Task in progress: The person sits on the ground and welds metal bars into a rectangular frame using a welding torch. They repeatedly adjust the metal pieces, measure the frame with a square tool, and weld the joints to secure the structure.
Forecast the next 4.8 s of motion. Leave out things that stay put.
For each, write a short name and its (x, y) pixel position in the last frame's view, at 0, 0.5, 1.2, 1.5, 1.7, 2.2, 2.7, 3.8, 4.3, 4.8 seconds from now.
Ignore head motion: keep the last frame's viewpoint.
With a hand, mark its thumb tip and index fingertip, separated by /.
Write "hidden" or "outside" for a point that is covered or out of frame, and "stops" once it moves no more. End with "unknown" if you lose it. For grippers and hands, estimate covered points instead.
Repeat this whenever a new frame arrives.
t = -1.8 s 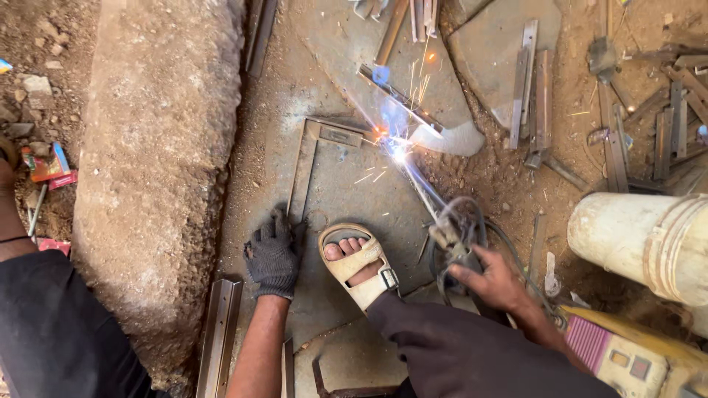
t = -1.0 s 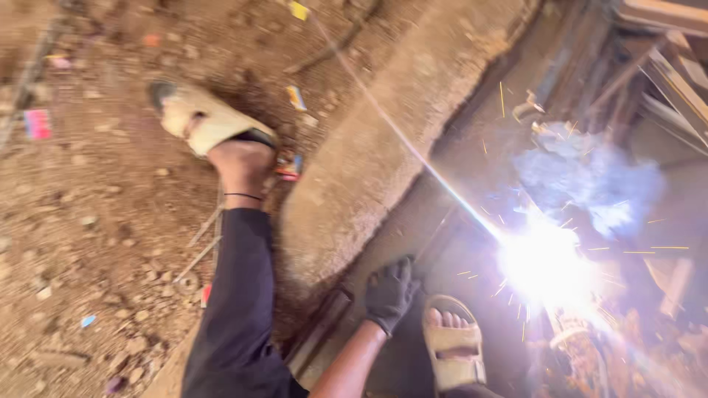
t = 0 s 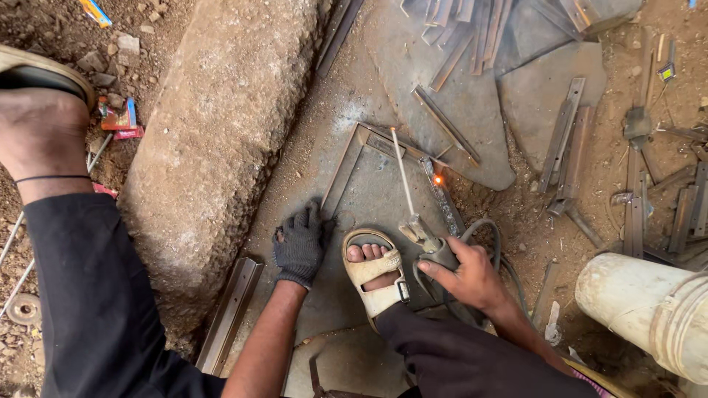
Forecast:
welding electrode holder with rod: (429, 243) (409, 234) (435, 213) (437, 214) (413, 224) (405, 227) (404, 225) (404, 227) (404, 227) (412, 226)
right hand: (421, 266)/(433, 247) (404, 251)/(420, 242) (425, 224)/(429, 225) (424, 230)/(429, 229) (409, 247)/(418, 236) (396, 246)/(416, 240) (397, 245)/(412, 233) (396, 248)/(408, 234) (394, 246)/(417, 239) (402, 245)/(412, 231)

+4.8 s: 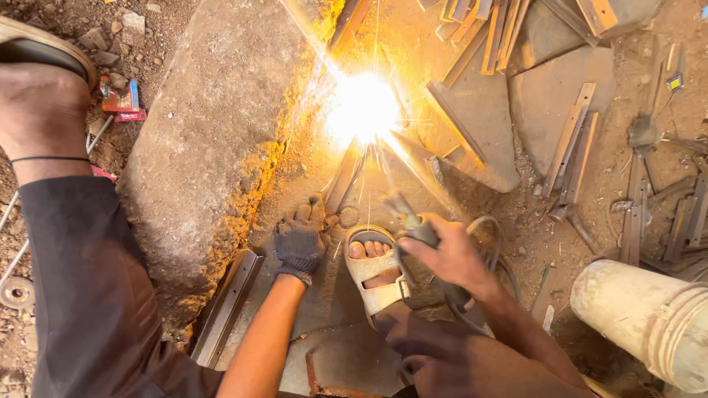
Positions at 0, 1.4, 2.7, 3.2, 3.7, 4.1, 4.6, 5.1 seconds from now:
welding electrode holder with rod: (414, 224) (504, 229) (504, 229) (504, 229) (504, 229) (498, 223) (449, 257) (415, 247)
metal try square: (356, 166) (356, 166) (356, 166) (356, 166) (346, 208) (339, 208) stops
L-shaped angle iron frame piece: (345, 164) (347, 149) (341, 158) (346, 153) (348, 152) (345, 160) (342, 167) (339, 167)
left hand: (334, 220)/(317, 195) (338, 221)/(315, 193) (326, 230)/(313, 220) (329, 231)/(313, 221) (330, 226)/(313, 216) (325, 239)/(305, 215) (317, 244)/(302, 223) (316, 244)/(302, 222)
right hand: (403, 243)/(413, 229) (384, 152)/(401, 139) (383, 158)/(406, 134) (388, 166)/(409, 131) (372, 209)/(384, 195) (476, 226)/(504, 228) (446, 266)/(460, 241) (417, 256)/(427, 231)

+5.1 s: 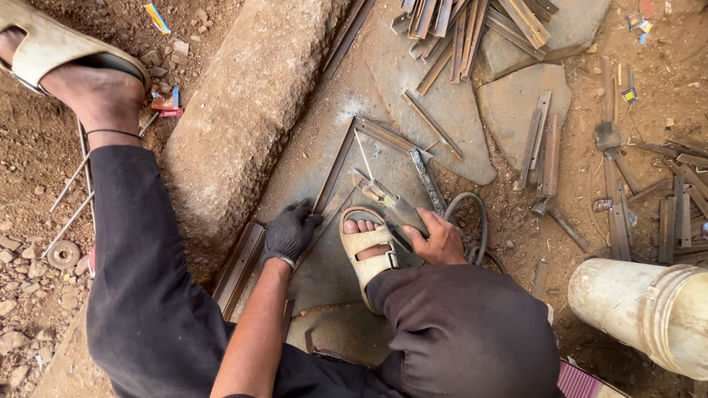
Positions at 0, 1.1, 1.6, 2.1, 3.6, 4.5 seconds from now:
welding electrode holder with rod: (403, 211) (406, 208) (403, 206) (403, 206) (494, 217) (472, 245)
left hand: (320, 217)/(310, 202) (320, 216)/(313, 203) (322, 216)/(313, 206) (318, 214)/(312, 201) (322, 213)/(312, 200) (324, 197)/(307, 180)
right hand: (407, 227)/(417, 208) (413, 224)/(418, 210) (409, 222)/(413, 209) (407, 221)/(413, 200) (488, 236)/(507, 232) (426, 211)/(435, 208)

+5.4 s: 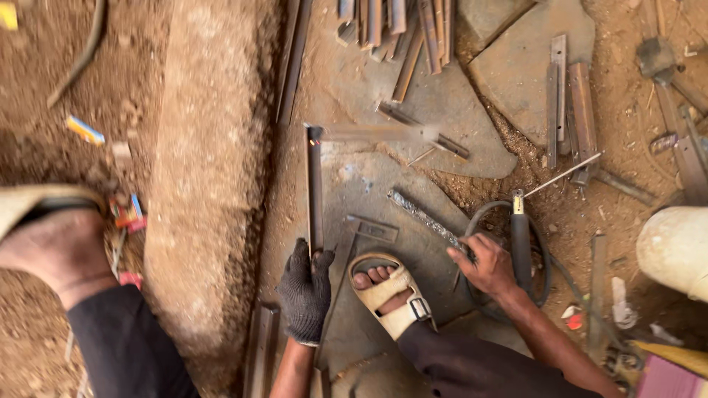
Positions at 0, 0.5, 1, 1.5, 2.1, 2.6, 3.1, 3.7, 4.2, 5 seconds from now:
L-shaped angle iron frame piece: (314, 171) outside hidden hidden hidden hidden hidden hidden hidden hidden
long angle iron bar with holes: hidden hidden hidden hidden hidden hidden (285, 295) (302, 250) (310, 249) (309, 241)
short angle iron bar with holes: (552, 114) (552, 114) (552, 114) (552, 114) (552, 114) (552, 114) (552, 114) (552, 114) (574, 131) (394, 198)
spatter-covered metal bar: (429, 221) (427, 214) (420, 217) (412, 249) (430, 254) stops
left hand: (321, 252)/(305, 238) outside (285, 83)/(289, 82) (292, 380)/(252, 356) outside/(281, 388) (301, 380)/(261, 353) (339, 227)/(309, 201) (295, 303)/(267, 288) (304, 294)/(277, 278) (313, 293)/(290, 265)
right hand: (452, 251)/(461, 240) (460, 245)/(465, 237) (456, 246)/(461, 247) (433, 291)/(437, 282) (523, 360)/(526, 347) (486, 320)/(490, 304) (453, 258)/(464, 239) (502, 156)/(510, 146) (566, 162)/(572, 167) (432, 218)/(433, 189)

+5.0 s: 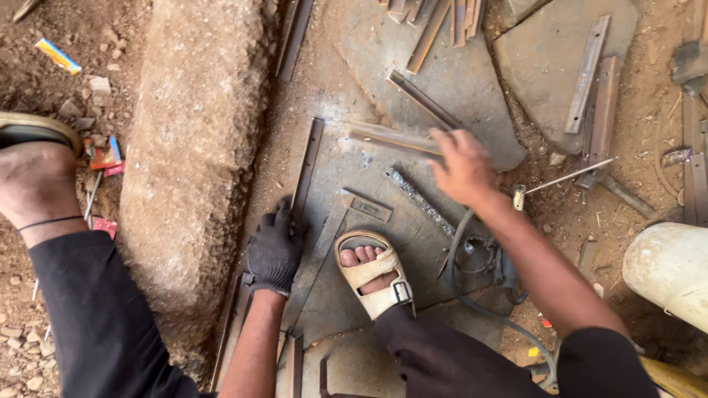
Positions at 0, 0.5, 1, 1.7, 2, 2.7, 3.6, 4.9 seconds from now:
short angle iron bar with holes: (396, 140) (364, 141) (367, 146) (372, 149) (374, 148) (374, 148) (369, 138) (367, 139)
short welding rod stub: (427, 120) (427, 120) (427, 120) (427, 120) (428, 127) (431, 143) hidden hidden
right hand: (432, 166)/(437, 135) (392, 165)/(395, 137) (474, 89)/(471, 85) (405, 159)/(417, 149) (438, 150)/(423, 135) (442, 136)/(436, 129) (410, 139)/(410, 136) (405, 148)/(406, 146)

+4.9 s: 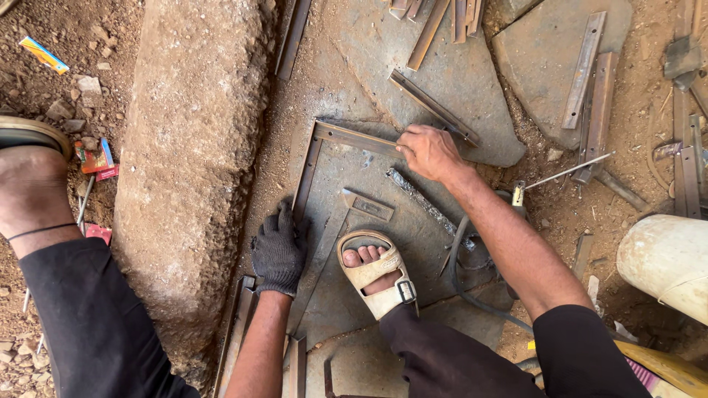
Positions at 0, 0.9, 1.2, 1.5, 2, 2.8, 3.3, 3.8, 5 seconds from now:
long angle iron bar with holes: (306, 177) (294, 257) (319, 237) (302, 193) (292, 181) (311, 174) (310, 178) (311, 174) (317, 178)
short angle iron bar with holes: (363, 140) (417, 107) (433, 107) (447, 115) (437, 120) (399, 135) (366, 133) (369, 135) (377, 142)
left hand: (308, 224)/(284, 201) (303, 259)/(312, 248) (320, 243)/(333, 234) (310, 178)/(320, 183) (313, 198)/(321, 202) (302, 224)/(285, 208) (310, 224)/(289, 201) (309, 226)/(290, 202) (318, 229)/(295, 207)
right hand: (401, 149)/(402, 146) (449, 132)/(452, 128) (466, 132)/(467, 131) (477, 142)/(477, 144) (469, 142)/(470, 138) (434, 148)/(435, 144) (401, 141)/(400, 137) (401, 114)/(402, 112) (415, 159)/(421, 147)

